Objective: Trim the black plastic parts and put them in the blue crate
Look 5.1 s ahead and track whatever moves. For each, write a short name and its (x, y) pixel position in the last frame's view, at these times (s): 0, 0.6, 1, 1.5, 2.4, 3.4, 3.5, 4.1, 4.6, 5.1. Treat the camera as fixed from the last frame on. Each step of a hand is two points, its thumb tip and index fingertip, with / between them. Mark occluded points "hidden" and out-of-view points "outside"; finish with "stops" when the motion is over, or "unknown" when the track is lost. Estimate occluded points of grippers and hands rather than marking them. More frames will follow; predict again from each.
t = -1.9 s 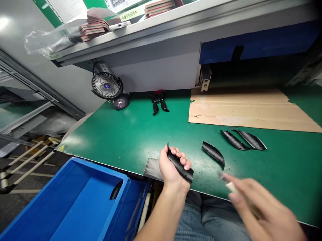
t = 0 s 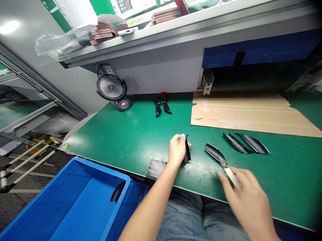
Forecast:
curved black plastic part: (187, 149) (181, 143) stops
curved black plastic part: (215, 153) (215, 198) (183, 170) (184, 172) (178, 162) (169, 143) stops
curved black plastic part: (237, 143) (237, 143) (237, 143) (237, 143) (237, 143) (201, 172) (200, 168) (187, 173) (188, 175) (188, 177)
slim white utility knife: (231, 176) (251, 192) (228, 194) (203, 197) (227, 193) (255, 193) (248, 193) (209, 191) (206, 191) (205, 188)
left hand: (185, 135)/(186, 141) (214, 165)/(226, 177) (173, 144)/(178, 151) (173, 146)/(181, 155) (167, 139)/(172, 145) (198, 154)/(203, 156) (193, 151)/(192, 153) (169, 149)/(171, 167) (167, 150)/(172, 170) (167, 153)/(172, 174)
right hand: (220, 175)/(224, 171) (242, 191)/(237, 175) unknown

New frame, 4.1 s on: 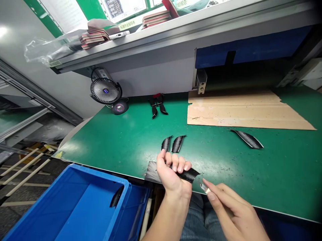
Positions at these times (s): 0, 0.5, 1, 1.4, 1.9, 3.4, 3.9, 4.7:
curved black plastic part: (184, 173) (185, 175) (186, 177) (186, 177) (187, 171) (221, 145) stops
curved black plastic part: (249, 139) (249, 139) (249, 139) (249, 139) (249, 139) (249, 139) (213, 160) (185, 175)
slim white utility knife: (207, 190) (203, 190) (202, 187) (204, 186) (211, 184) (239, 154) (242, 170) (205, 187)
left hand: (165, 150)/(169, 168) (163, 151)/(169, 172) (163, 154)/(169, 175) (164, 154)/(169, 175) (166, 149)/(169, 168) unknown
right hand: (210, 198)/(201, 182) (206, 196)/(197, 190) (207, 193)/(200, 190) (210, 193)/(202, 189) (214, 192)/(212, 182) (240, 154)/(238, 153) (231, 162)/(228, 160) (208, 194)/(198, 189)

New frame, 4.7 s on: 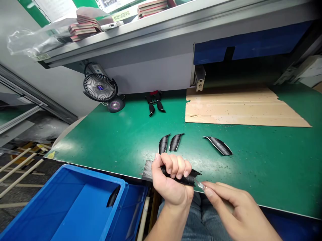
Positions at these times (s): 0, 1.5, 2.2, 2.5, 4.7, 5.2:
curved black plastic part: (176, 142) (176, 142) (176, 142) (176, 142) (200, 169) (168, 186)
curved black plastic part: (183, 176) (189, 172) (182, 172) (200, 159) (214, 154) (214, 154)
slim white utility knife: (204, 187) (216, 183) (217, 182) (223, 170) hidden hidden
left hand: (157, 155)/(169, 176) (170, 148)/(176, 160) (163, 150)/(168, 166) unknown
right hand: (206, 194)/(196, 189) (207, 180)/(206, 174) (200, 179)/(200, 175) (210, 167)/(213, 171) unknown

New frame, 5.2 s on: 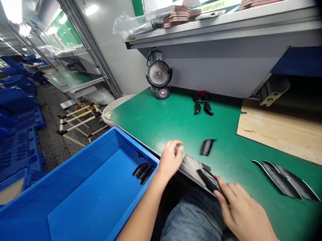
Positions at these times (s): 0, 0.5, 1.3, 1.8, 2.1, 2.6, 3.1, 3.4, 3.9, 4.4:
curved black plastic part: (211, 182) (190, 161) (209, 171) (207, 177) (209, 185) (200, 169) (189, 161) (198, 166) (208, 180) (191, 157)
left hand: (183, 149)/(185, 145) (175, 142)/(176, 142) stops
right hand: (213, 188)/(213, 172) (208, 179)/(205, 165) (213, 179)/(212, 164) (209, 181)/(213, 171) (209, 184)/(214, 173) (204, 180)/(208, 167) (204, 178)/(199, 163) (205, 178)/(205, 165) (204, 174)/(204, 162) (202, 175)/(201, 161)

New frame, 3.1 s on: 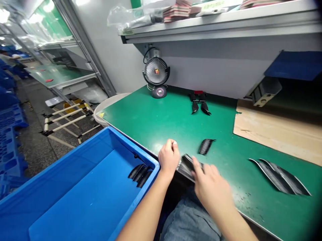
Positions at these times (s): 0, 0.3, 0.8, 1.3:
curved black plastic part: (190, 164) (199, 169) (210, 185) (191, 160)

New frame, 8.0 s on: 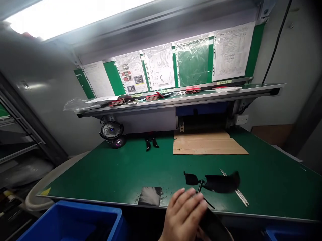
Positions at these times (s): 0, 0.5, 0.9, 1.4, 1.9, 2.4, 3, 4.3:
black plastic sprue with molded parts: (202, 186) (196, 190) (194, 184) (184, 184) (185, 179) (172, 171) (183, 176) hidden
curved black plastic part: hidden (190, 199) (184, 209) (205, 165) (200, 158) (197, 153) (199, 155) hidden
curved black plastic part: (223, 183) (195, 162) (195, 160) (193, 165) (196, 157) (198, 151) (204, 152) hidden
left hand: (198, 209)/(198, 198) (184, 180)/(192, 188) (184, 176)/(187, 185) (179, 169)/(178, 181) (188, 189)/(187, 190) (167, 170)/(169, 174) (177, 173)/(179, 176) unknown

